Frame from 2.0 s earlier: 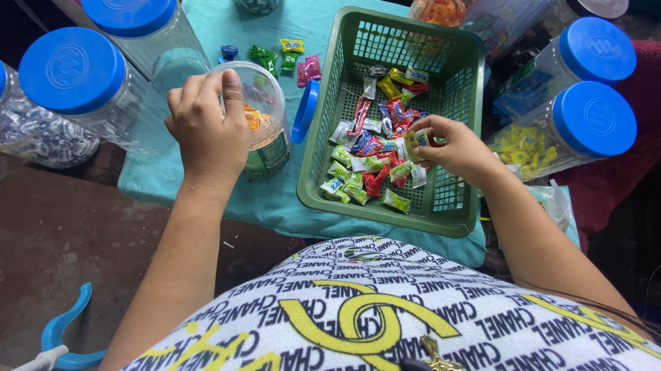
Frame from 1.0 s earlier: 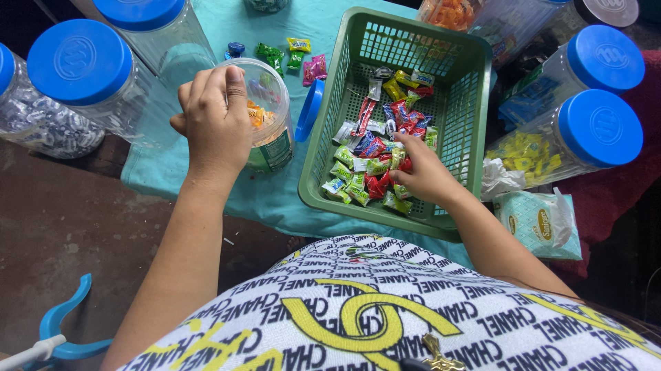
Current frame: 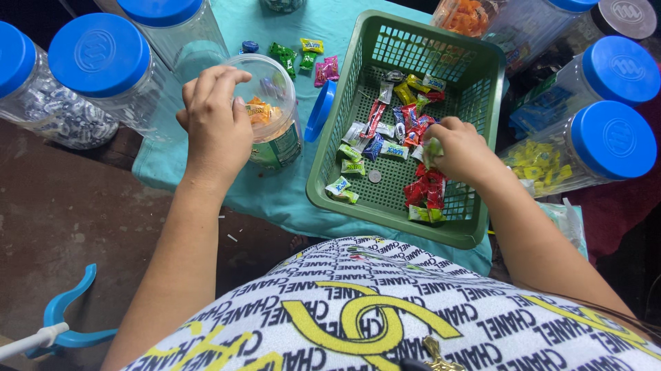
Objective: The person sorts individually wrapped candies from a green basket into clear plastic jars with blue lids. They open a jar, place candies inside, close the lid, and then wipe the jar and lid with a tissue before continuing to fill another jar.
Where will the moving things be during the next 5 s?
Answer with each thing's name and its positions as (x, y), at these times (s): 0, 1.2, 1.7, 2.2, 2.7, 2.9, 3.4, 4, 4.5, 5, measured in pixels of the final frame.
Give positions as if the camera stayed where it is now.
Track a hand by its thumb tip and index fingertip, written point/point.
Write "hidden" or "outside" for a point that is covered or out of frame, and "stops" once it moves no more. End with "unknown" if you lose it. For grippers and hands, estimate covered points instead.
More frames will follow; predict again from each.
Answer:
clear jar with green label and orange candies: (266, 116) (267, 116) (265, 116) (259, 114) (256, 123) (255, 126) (257, 133) (280, 133) (278, 129) (294, 125)
blue jar lid: (320, 111) (320, 111) (320, 111) (320, 111) (320, 111) (298, 112) (303, 124) (291, 95) (290, 96) (295, 73)
bunch of multicolored wrapped candies: (408, 155) (373, 181) (386, 187) (382, 190) (388, 191) stops
left hand: (240, 104)/(248, 81) (227, 110)/(232, 65) (225, 115)/(235, 69) (212, 109)/(219, 63) (214, 113)/(209, 69) (223, 116)/(209, 81) (262, 161)/(183, 103) (310, 152)/(246, 93) (308, 153)/(269, 74) (319, 140)/(270, 65)
right hand: (435, 162)/(425, 139) (363, 210)/(346, 183) (406, 103)/(414, 75) (372, 178)/(357, 160) (363, 111)/(348, 101) (334, 119)/(297, 106) (312, 120)/(290, 100) (314, 78)/(305, 62) (282, 152)/(260, 88) (270, 104)/(265, 56)

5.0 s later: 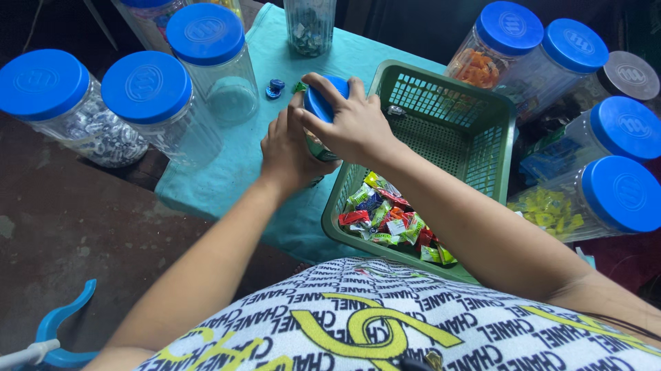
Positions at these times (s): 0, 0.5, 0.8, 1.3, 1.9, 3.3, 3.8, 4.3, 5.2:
clear jar with green label and orange candies: (318, 147) (289, 161) (290, 164) (314, 153) (292, 163) (285, 55) (272, 25) (243, 3) outside
blue jar lid: (326, 101) (310, 136) (310, 138) (323, 118) (306, 138) outside outside outside outside
left hand: (339, 162)/(301, 91) (301, 191)/(279, 107) (307, 195)/(282, 112) (323, 184)/(294, 107) (309, 194)/(278, 113) outside outside unknown
right hand: (299, 127)/(298, 84) (326, 185)/(274, 110) (316, 181)/(290, 110) (313, 147)/(313, 91) (301, 174)/(279, 111) (274, 38)/outside (258, 12)/outside outside outside

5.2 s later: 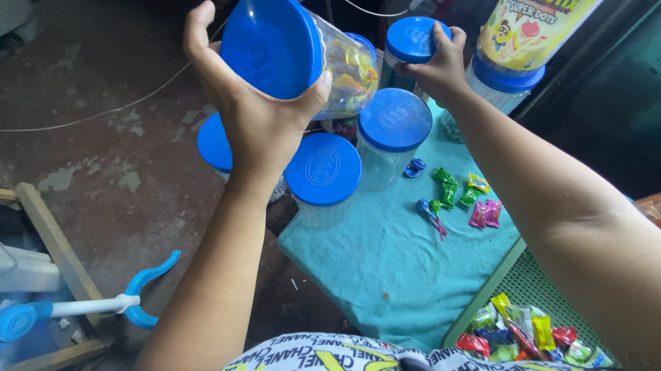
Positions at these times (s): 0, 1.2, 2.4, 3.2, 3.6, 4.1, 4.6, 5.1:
clear jar with green label and orange candies: (403, 70) (432, 93) stops
clear ribbed plastic jar: (339, 74) (462, 159) outside outside outside (522, 361) (481, 316) (437, 288)
blue jar lid: (271, 48) (405, 158) (579, 349) (485, 328) (488, 335) (496, 331) (381, 264) (353, 258)
bunch of yellow-brown wrapped candies: (349, 82) hidden outside outside stops
left hand: (326, 77)/(211, 20) (412, 185)/(337, 122) (626, 359)/(561, 277) (514, 323)/(470, 257) (512, 327)/(476, 262) (524, 338)/(484, 238) (347, 249)/(383, 238) (338, 263)/(315, 248)
right hand: (398, 71)/(435, 21) (475, 186)/(514, 117) outside outside outside outside/(587, 344) outside/(547, 306) (440, 366)/(513, 282)

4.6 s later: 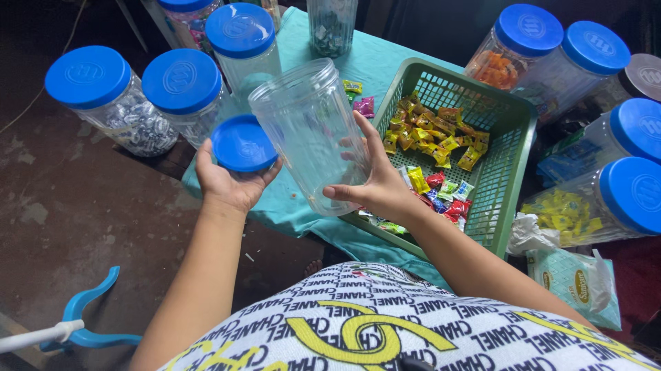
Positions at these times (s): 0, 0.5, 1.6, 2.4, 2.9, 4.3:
clear ribbed plastic jar: (313, 137) (281, 134) (299, 125) (338, 108) stops
blue jar lid: (245, 143) (247, 170) (238, 177) (247, 156) (290, 136) (443, 138)
left hand: (207, 137)/(247, 127) (232, 177)/(212, 175) (325, 143)/(269, 102) (266, 174)/(261, 173) (334, 166)/(325, 162) (395, 100)/(398, 106)
right hand: (327, 197)/(357, 112) (295, 189)/(331, 105) (402, 166)/(398, 154) (450, 164)/(443, 156) (400, 175)/(390, 169) (577, 274)/(614, 259)

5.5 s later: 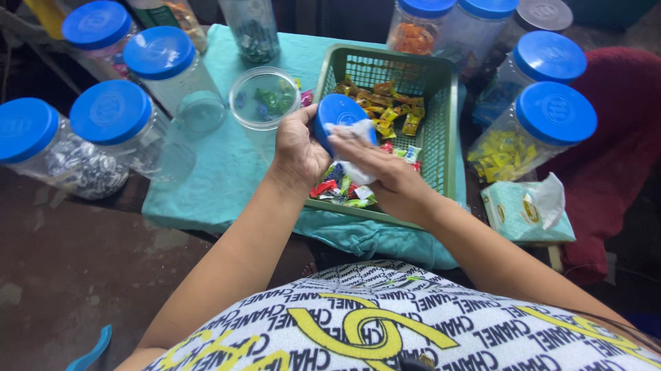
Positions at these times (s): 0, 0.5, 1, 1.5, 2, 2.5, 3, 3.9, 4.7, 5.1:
blue jar lid: (343, 122) (347, 128) (363, 125) (348, 101) (358, 104) (314, 116) (333, 133) (324, 123) (343, 130) (342, 133)
white tissue: (354, 139) (381, 135) (377, 114) (394, 109) (401, 112) (390, 97) (355, 125) (342, 143) (346, 109) (331, 107)
left hand: (321, 105)/(340, 103) (322, 106)/(344, 103) (339, 100)/(358, 99) (379, 113)/(374, 102) (368, 125)/(313, 77) (300, 113)/(334, 108) (312, 115)/(353, 118) (299, 102)/(332, 99) (320, 100)/(363, 113) (320, 97)/(360, 112)
right hand: (372, 174)/(336, 137) (380, 149)/(355, 115) (379, 136)/(357, 101) (387, 104)/(376, 103) (386, 108)/(380, 108) (383, 111)/(372, 87) (352, 142)/(339, 113) (349, 157)/(345, 154) (351, 125)/(343, 117) (341, 125)/(331, 112)

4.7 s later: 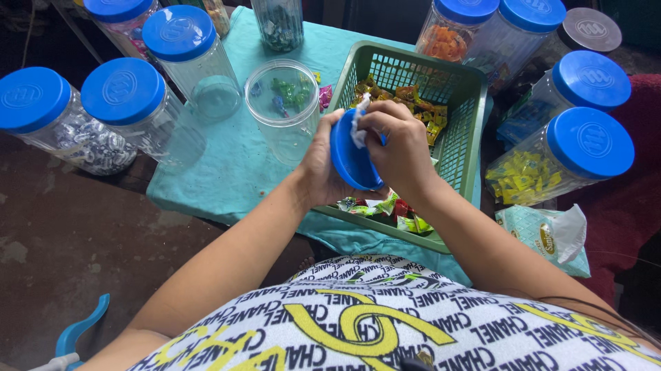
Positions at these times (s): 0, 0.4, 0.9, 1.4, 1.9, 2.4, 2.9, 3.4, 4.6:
blue jar lid: (356, 151) (353, 155) (361, 154) (362, 154) (391, 123) (380, 164) (380, 165) (338, 117) (308, 165)
white tissue: (360, 122) (345, 118) (358, 125) (370, 119) (436, 126) (370, 112) (358, 124) (369, 114) (421, 143)
left hand: (333, 108)/(379, 126) (334, 105)/(376, 124) (340, 106)/(381, 120) (336, 116)/(372, 124) (342, 107)/(357, 121) (376, 135)/(375, 137) (379, 144)/(387, 135) (306, 117)/(315, 113) (292, 176)/(279, 179)
right hand: (363, 139)/(357, 130) (354, 139)/(344, 124) (365, 149)/(354, 133) (369, 146)/(358, 131) (425, 132)/(410, 116) (392, 132)/(385, 120) (389, 144)/(364, 126) (382, 153)/(365, 114) (433, 136)/(422, 124)

